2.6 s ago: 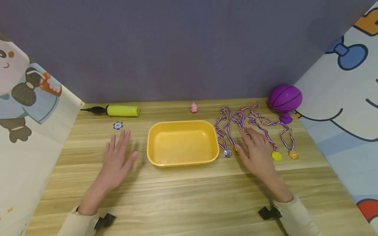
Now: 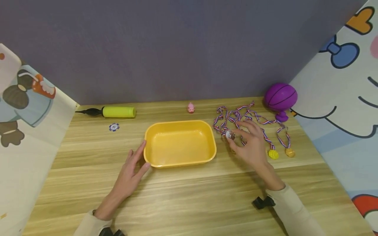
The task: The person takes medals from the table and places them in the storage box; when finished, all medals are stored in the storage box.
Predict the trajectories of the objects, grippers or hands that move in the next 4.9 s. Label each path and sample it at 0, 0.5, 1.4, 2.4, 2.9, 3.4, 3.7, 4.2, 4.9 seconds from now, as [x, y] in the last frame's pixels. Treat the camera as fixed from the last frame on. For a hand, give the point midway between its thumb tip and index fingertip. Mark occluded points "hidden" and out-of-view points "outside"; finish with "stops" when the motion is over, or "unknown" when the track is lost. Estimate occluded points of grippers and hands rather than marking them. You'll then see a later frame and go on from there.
silver medal with striped ribbon: [228, 134] [226, 124] [201, 125] [173, 140] [162, 147] [161, 149] [160, 152] [158, 154] [157, 155]
right hand: [233, 136] [231, 125] [203, 126] [174, 141] [163, 147] [161, 150] [162, 156] stops

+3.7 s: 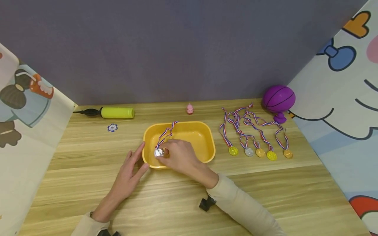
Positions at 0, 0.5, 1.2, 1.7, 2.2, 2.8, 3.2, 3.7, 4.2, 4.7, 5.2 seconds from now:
right hand: [160, 157] [161, 158] [160, 160] [159, 155] [164, 140] [172, 123] [173, 119] [173, 122] [173, 123] [171, 124] [164, 131]

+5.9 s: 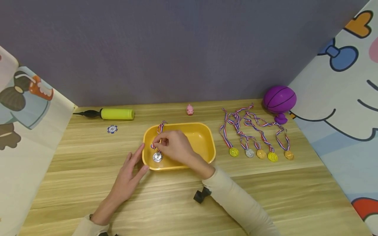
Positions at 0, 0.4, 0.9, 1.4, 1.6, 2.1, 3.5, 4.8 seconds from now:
right hand: [154, 145] [155, 152] [157, 150] [159, 145] [160, 144] [164, 141] [201, 136] [235, 150]

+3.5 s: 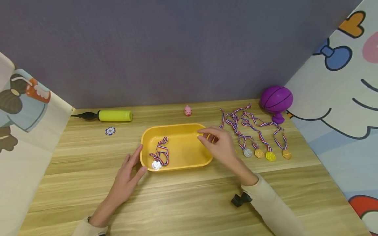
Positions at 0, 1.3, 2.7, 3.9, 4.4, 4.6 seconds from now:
gold medal with striped ribbon: [231, 152] [231, 152] [230, 152] [233, 131] [228, 116] [225, 113]
right hand: [199, 136] [233, 149] [232, 154] [235, 132] [230, 118] [227, 114]

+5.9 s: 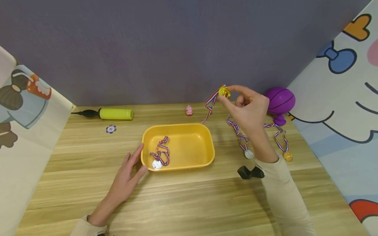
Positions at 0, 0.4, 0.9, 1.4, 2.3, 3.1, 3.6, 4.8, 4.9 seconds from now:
gold medal with striped ribbon: [224, 92] [217, 96] [198, 110] [185, 119] [173, 138] [169, 148] [168, 153] [166, 158] [167, 159]
right hand: [225, 92] [219, 96] [199, 111] [186, 120] [172, 139] [167, 149] [167, 158] [168, 154] [169, 153]

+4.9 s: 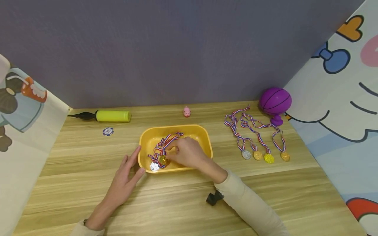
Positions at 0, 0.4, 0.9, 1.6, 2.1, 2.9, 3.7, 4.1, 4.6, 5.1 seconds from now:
silver medal with striped ribbon: [246, 155] [246, 155] [246, 155] [246, 155] [246, 155] [246, 155] [246, 155] [245, 155] [245, 155] [246, 146]
right hand: [167, 155] [173, 151] [185, 146] [201, 145] [215, 145] [238, 147] [249, 149] [249, 155] [249, 156] [251, 148]

